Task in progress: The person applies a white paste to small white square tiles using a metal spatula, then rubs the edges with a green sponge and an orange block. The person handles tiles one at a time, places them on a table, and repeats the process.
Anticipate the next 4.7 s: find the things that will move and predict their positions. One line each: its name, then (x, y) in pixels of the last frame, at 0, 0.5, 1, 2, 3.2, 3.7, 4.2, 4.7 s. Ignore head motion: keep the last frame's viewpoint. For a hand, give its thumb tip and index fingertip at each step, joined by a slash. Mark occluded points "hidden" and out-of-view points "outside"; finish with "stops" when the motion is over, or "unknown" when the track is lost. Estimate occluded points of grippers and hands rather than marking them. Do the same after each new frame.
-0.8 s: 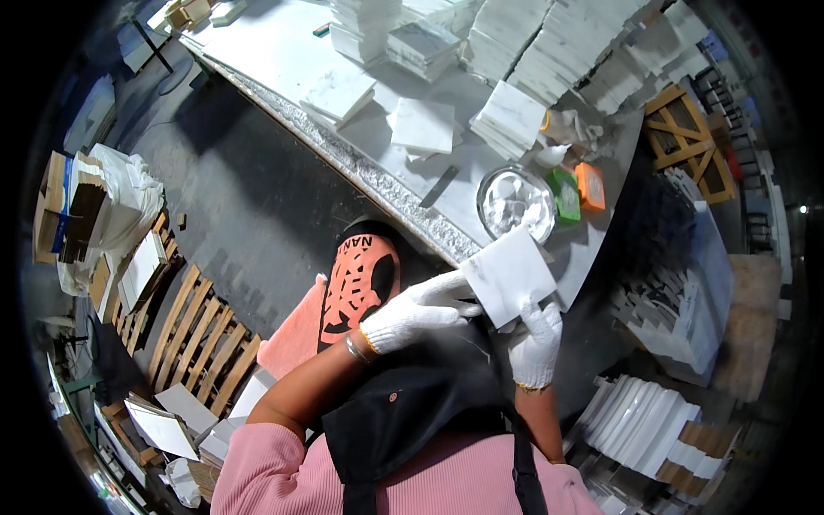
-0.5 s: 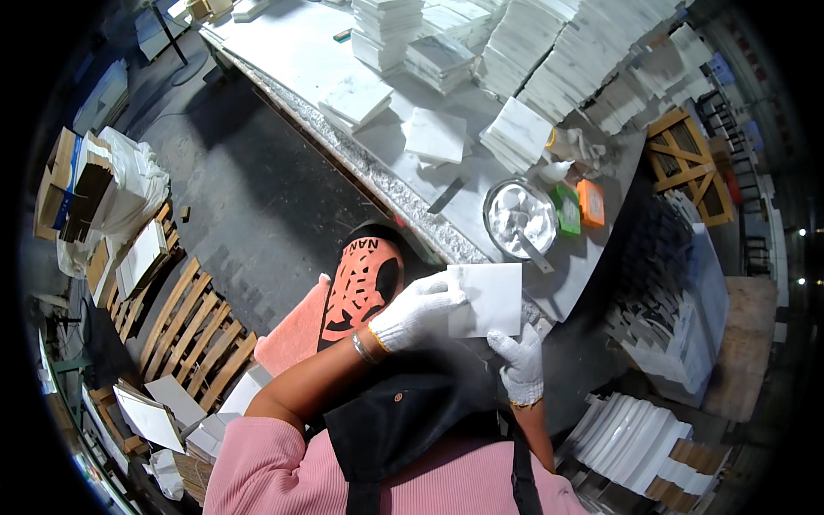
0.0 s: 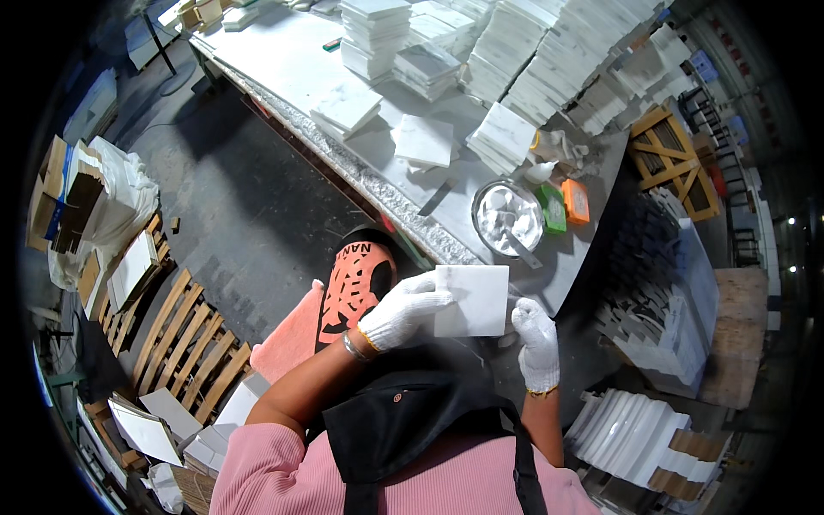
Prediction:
white square marble tile: (471, 301) (477, 269) (417, 203) (329, 99) (377, 2) stops
white square marble tile: (424, 139) (424, 139) (424, 139) (424, 139) (424, 139) (422, 144) (423, 150) (452, 250)
left hand: (452, 298)/(468, 279) (425, 279)/(452, 247) (381, 212)/(392, 197) (330, 133)/(301, 99) (366, 24)/outside (407, 171)/(415, 118) (418, 177)/(420, 120) (441, 276)/(422, 191)
right hand: (515, 313)/(506, 312) (508, 281)/(496, 281) (455, 248)/(449, 234) (447, 285)/(441, 276) (430, 290)/(421, 280) (432, 288)/(421, 279) (432, 279)/(421, 273) (463, 273)/(458, 263)

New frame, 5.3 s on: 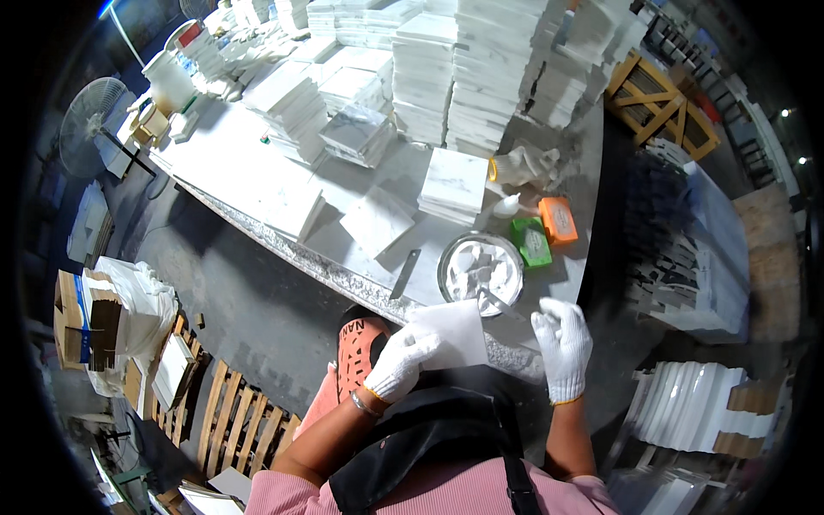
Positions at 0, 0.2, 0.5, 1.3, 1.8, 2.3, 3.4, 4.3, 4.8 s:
metal spatula: (502, 305) (502, 304) (508, 289) (501, 284) (500, 286) (500, 288) (502, 285) (504, 289) (511, 294)
left hand: (437, 341)/(447, 327) (436, 333)/(447, 326) (435, 326)/(445, 323) (442, 324)/(448, 315) (448, 322)/(450, 309) (445, 319)/(453, 306) (446, 325)/(449, 310) stops
right hand: (532, 318)/(543, 303) (511, 317)/(518, 298) (525, 304)/(522, 292) (520, 287)/(515, 278) (521, 293)/(518, 283) (521, 297)/(518, 284) (522, 289)/(518, 280) (525, 295)/(523, 282) (528, 244)/(541, 223)

